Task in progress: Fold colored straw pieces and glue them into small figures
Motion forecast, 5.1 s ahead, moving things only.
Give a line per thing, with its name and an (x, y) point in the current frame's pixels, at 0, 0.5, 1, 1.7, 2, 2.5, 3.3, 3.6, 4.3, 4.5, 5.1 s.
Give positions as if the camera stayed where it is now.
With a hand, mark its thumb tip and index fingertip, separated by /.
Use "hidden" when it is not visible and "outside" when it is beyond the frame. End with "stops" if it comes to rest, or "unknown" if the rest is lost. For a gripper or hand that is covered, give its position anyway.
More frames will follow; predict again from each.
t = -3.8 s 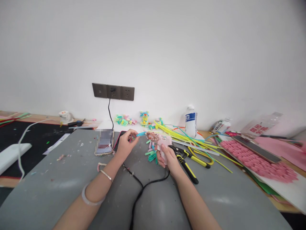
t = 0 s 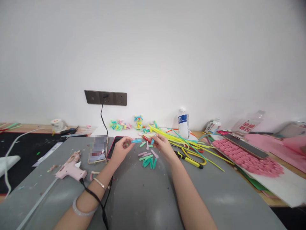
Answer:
blue folded straw piece: (137, 141) (139, 144) (140, 147) stops
blue folded straw piece: (152, 142) (149, 138) (149, 139) (148, 138) (146, 140) (143, 141) (140, 142) (140, 143) (141, 146) stops
left hand: (134, 143)/(132, 143) (136, 146)/(134, 145) (138, 149)/(136, 147) (138, 148)/(136, 146) (138, 147)/(136, 146) (139, 148)/(136, 146) (139, 146)/(136, 146) (139, 146)/(136, 145) (140, 149)/(138, 148) stops
right hand: (152, 136)/(153, 141) (147, 140)/(147, 136) (146, 142)/(145, 140) (148, 141)/(148, 140) (147, 142)/(147, 142) (146, 142)/(145, 139) (145, 143)/(143, 141) (144, 143)/(142, 142) (143, 144)/(143, 145) (143, 144)/(144, 146) (143, 144)/(146, 147)

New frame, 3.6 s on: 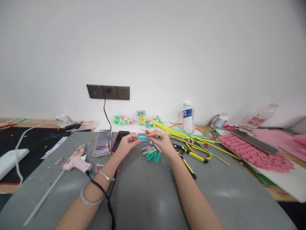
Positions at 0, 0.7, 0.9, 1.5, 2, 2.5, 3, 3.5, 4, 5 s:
right hand: (148, 137)/(146, 137) (147, 138)/(147, 139) (147, 138)/(148, 140) (147, 138)/(150, 141) (146, 138)/(149, 141) (146, 139)/(148, 142) (145, 140)/(147, 142) (145, 141)/(147, 143) (152, 131)/(150, 132) (144, 138)/(144, 136)

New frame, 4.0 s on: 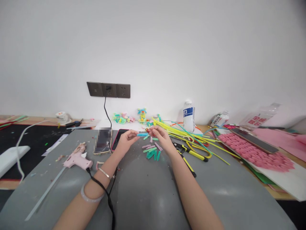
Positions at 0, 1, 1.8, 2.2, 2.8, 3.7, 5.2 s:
right hand: (152, 129)/(150, 131) (144, 136)/(145, 134) (145, 136)/(144, 135) (145, 136)/(144, 135) (144, 136)/(144, 136) stops

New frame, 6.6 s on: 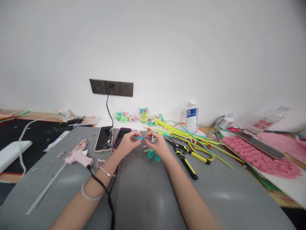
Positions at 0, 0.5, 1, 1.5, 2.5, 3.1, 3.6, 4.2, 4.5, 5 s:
blue folded straw piece: (141, 138) (143, 135) (143, 134) (144, 133) (143, 136) (144, 136) (145, 137) (143, 136) (140, 132) (140, 132)
blue folded straw piece: (141, 137) (143, 134) (144, 133) (144, 133) (143, 135) (144, 135) (146, 137) (143, 135) (141, 131) (141, 131)
left hand: (142, 139)/(142, 139) (142, 136)/(142, 135) (141, 135)/(141, 134) (141, 135)/(140, 134) (143, 139)/(142, 137) (145, 139)/(145, 140) (145, 138)/(146, 136) (144, 138)/(143, 135) (140, 134)/(139, 132) (139, 133)/(139, 131)
right hand: (145, 139)/(145, 139) (148, 135)/(148, 134) (148, 135)/(148, 133) (149, 133)/(148, 132) (146, 136)/(145, 133) (149, 133)/(144, 133) (147, 134)/(148, 137) (145, 137)/(145, 135) (158, 129)/(157, 129) (158, 129)/(157, 133)

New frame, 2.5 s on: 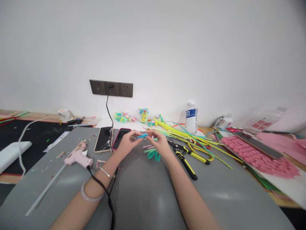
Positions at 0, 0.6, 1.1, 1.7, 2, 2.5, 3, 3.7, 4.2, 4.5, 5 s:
pink hot glue gun: (78, 157) (78, 157) (78, 157) (78, 157) (78, 157) (78, 157) (73, 156) (110, 129) (158, 131) (155, 133) (153, 134)
blue folded straw piece: (142, 136) (144, 136) (145, 138) (143, 136) (140, 132) (140, 132) (140, 134) (140, 131) (139, 131) (137, 130) (136, 130)
blue folded straw piece: (143, 135) (144, 136) (145, 138) (143, 135) (141, 132) (141, 132) (141, 134) (140, 131) (139, 131) (137, 130) (136, 130)
left hand: (143, 139)/(142, 137) (145, 140)/(145, 141) (145, 138)/(146, 136) (144, 138)/(143, 135) (140, 135)/(139, 133) (139, 134)/(139, 132) (140, 135)/(140, 133) (135, 132)/(137, 131) stops
right hand: (146, 136)/(145, 133) (148, 133)/(144, 134) (147, 134)/(147, 138) (145, 138)/(145, 135) (158, 129)/(157, 130) (158, 129)/(157, 133) (72, 163)/(77, 147) (106, 129)/(105, 119) (159, 132)/(151, 136) (155, 134)/(148, 141) (153, 136)/(147, 143)

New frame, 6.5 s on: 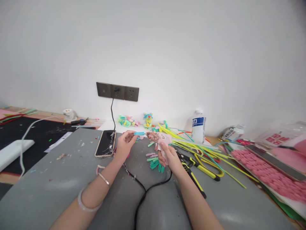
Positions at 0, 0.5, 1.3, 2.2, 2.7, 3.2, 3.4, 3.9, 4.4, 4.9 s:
pink hot glue gun: (162, 141) (161, 142) (161, 142) (163, 141) (168, 138) (88, 136) (71, 152) (80, 158) stops
blue folded straw piece: (140, 134) (140, 137) (140, 137) (140, 135) (141, 136) (143, 140) stops
blue folded straw piece: (141, 134) (140, 137) (141, 137) (141, 135) (141, 136) (144, 140) stops
left hand: (138, 136)/(136, 135) (140, 138)/(139, 137) (139, 138)/(140, 136) (138, 137)/(138, 135) (139, 137)/(138, 135) (140, 141)/(140, 139) (142, 142)/(142, 140) (141, 140)/(140, 139) stops
right hand: (161, 142)/(156, 150) (161, 144)/(154, 152) (160, 144)/(154, 153) (162, 143)/(158, 151) (170, 138)/(163, 146) (80, 149)/(85, 145) (78, 159)/(81, 143) (94, 159)/(97, 154) (154, 143)/(159, 146) (154, 141)/(155, 145)

